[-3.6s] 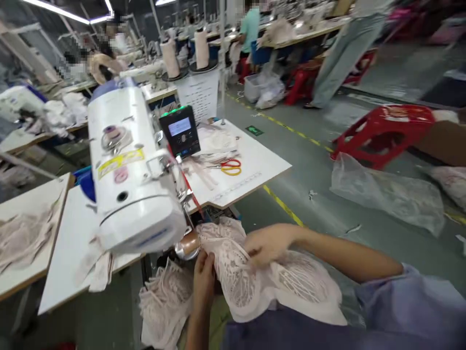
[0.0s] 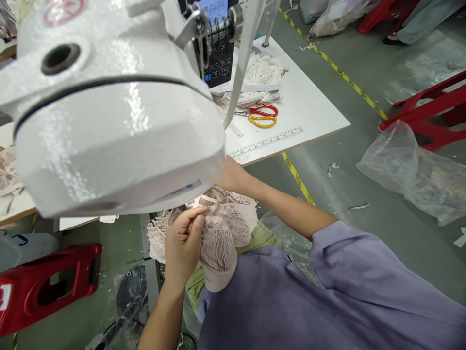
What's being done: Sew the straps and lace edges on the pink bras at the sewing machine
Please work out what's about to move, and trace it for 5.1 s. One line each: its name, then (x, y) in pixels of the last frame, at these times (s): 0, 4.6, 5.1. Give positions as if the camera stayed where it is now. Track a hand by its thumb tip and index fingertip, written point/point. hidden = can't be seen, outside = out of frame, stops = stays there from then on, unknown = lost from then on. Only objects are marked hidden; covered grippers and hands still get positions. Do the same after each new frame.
pale pink lace bra: (217, 243) hidden (289, 239)

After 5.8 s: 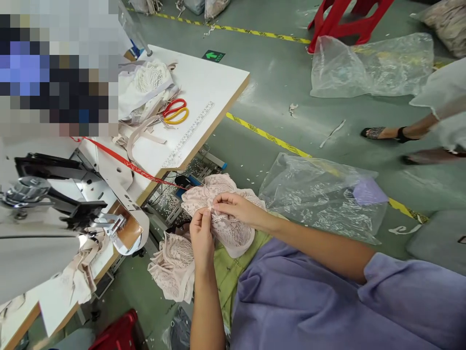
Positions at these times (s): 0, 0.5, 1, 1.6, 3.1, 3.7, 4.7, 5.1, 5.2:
pale pink lace bra: (232, 227) (219, 212) (191, 160) (192, 156) (193, 161) (193, 162) (193, 160) stops
left hand: (208, 210)/(211, 212) (187, 176)/(191, 180) (152, 107)/(159, 114) (159, 114)/(164, 118) (159, 116)/(164, 121) (158, 114)/(164, 119) (159, 114)/(165, 118) (160, 113)/(165, 119) (160, 116)/(164, 123)
right hand: (213, 207)/(215, 209) (193, 171)/(195, 176) (154, 104)/(157, 109) (162, 111)/(165, 116) (162, 113)/(165, 117) (161, 113)/(165, 116) (163, 113)/(166, 116) (181, 102)/(183, 104) (209, 117)/(209, 123)

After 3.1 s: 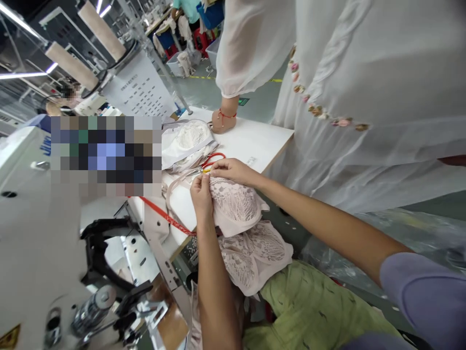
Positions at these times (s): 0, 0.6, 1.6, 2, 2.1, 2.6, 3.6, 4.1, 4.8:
pale pink lace bra: (240, 226) (240, 228) (240, 224) (239, 222) (243, 225) (284, 328) outside outside outside
left hand: (205, 175)/(208, 177) (204, 174)/(208, 176) (206, 174)/(209, 176) (207, 174)/(210, 177) (209, 181)/(212, 185) outside unknown
right hand: (209, 174)/(210, 175) (208, 173)/(209, 174) (209, 174)/(210, 174) (232, 168)/(231, 167) (262, 183)/(259, 185) (253, 246)/(253, 237) outside (193, 310)/(194, 308) outside

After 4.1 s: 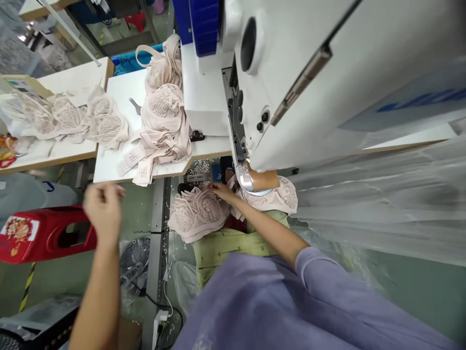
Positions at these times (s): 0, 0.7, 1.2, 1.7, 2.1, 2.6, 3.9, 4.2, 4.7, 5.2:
pale pink lace bra: (200, 211) (209, 216) (299, 227) (288, 221) (287, 224) (311, 214) (230, 234) (230, 233) (231, 225) (241, 217)
left hand: (116, 181)/(116, 181) (174, 221)/(168, 224) (273, 211)/(258, 195) (294, 218)/(281, 208) (282, 215)/(272, 204) (294, 189)/(286, 193) (203, 228)/(202, 225) (191, 231)/(200, 222) (199, 222)/(200, 221) (205, 221)/(198, 224)
right hand: (207, 188)/(206, 188) (235, 205)/(233, 201) (347, 202)/(343, 197) (305, 209)/(292, 195) (302, 208)/(285, 210) (331, 188)/(315, 189) (244, 236)/(241, 235) (245, 225)/(243, 226) (248, 221)/(246, 218) (262, 210)/(257, 211)

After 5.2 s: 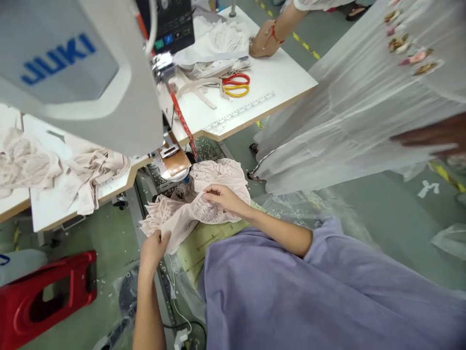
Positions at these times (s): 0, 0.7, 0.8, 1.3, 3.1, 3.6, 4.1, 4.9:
pale pink lace bra: (200, 209) (232, 198) (233, 200) (227, 198) hidden hidden outside outside
pale pink lace bra: hidden hidden hidden hidden (174, 221) (174, 225) (180, 230) (351, 203)
left hand: (170, 227)/(165, 232) (237, 158)/(232, 166) (239, 157)/(233, 167) (229, 155)/(226, 162) (174, 207)/(172, 204) (168, 220)/(166, 226) (164, 226)/(170, 222) (294, 108)/(273, 122)
right hand: (203, 196)/(204, 198) (241, 157)/(235, 160) (242, 158)/(236, 160) (240, 156)/(232, 155) unknown

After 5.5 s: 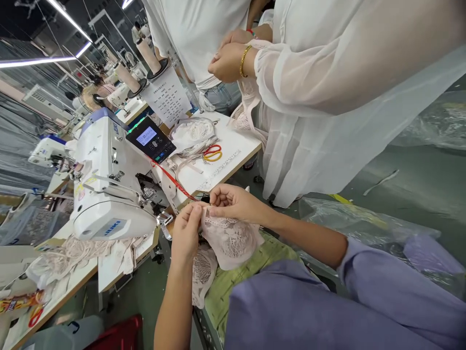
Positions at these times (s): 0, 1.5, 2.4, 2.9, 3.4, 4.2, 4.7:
pale pink lace bra: (227, 241) (230, 175) (229, 185) (222, 194) (215, 203) (217, 204) (218, 194)
left hand: (201, 204)/(209, 208) (213, 144)/(215, 152) (213, 174)/(218, 182) unknown
right hand: (209, 216)/(213, 205) (214, 133)/(215, 136) (207, 126)/(210, 128) unknown

